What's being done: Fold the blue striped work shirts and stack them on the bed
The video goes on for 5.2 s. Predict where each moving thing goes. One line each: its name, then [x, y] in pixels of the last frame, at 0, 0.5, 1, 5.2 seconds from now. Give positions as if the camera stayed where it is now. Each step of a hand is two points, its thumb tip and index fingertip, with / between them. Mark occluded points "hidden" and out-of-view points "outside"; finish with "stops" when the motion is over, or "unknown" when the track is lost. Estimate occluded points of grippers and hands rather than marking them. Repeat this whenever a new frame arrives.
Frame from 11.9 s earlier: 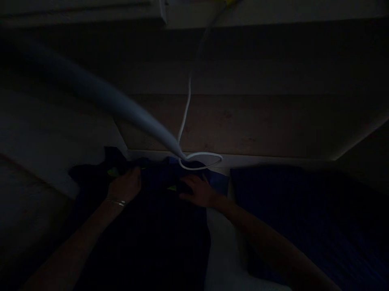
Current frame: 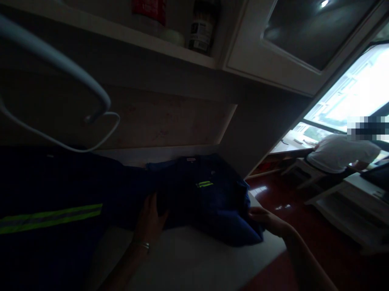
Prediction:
navy short-sleeved striped shirt: [204, 198] [207, 222] [212, 241] outside
left hand: [166, 207]/[156, 192] [190, 254]/[199, 241] outside unknown
right hand: [248, 215]/[249, 220] [221, 219]/[219, 207] outside [98, 174]/[83, 163]

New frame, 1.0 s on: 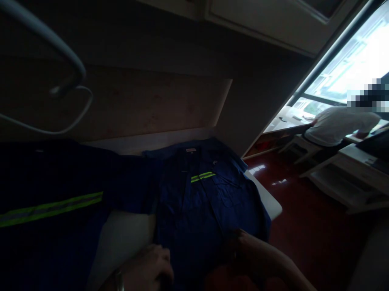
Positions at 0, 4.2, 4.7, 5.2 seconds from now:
navy short-sleeved striped shirt: [210, 214] outside [12, 233] [6, 228]
right hand: [229, 273]/[229, 269] [91, 164]/[71, 154] [106, 163]/[102, 151] [129, 163]/[130, 158]

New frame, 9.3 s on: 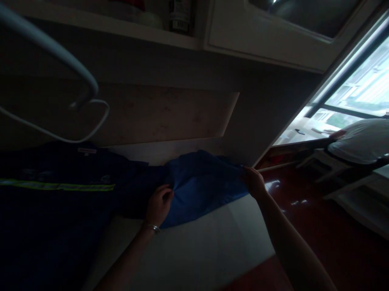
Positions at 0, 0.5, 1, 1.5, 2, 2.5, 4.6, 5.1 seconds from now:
lighter blue striped work shirt: [204, 186] [205, 195] [225, 247] [218, 246] [215, 249] [218, 244] outside [26, 226]
left hand: [172, 193]/[173, 193] [183, 184]/[181, 184] outside [191, 235]/[195, 226] [147, 210]/[157, 213] [185, 217]/[181, 203] outside unknown

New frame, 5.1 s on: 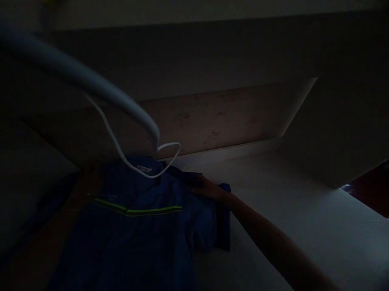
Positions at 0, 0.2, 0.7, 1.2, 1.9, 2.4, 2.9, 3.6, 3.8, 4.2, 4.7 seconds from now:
navy short-sleeved striped shirt: [223, 222] [223, 222] [226, 230] [222, 197] stops
lighter blue striped work shirt: [124, 249] [131, 245] [113, 265] outside [101, 278] stops

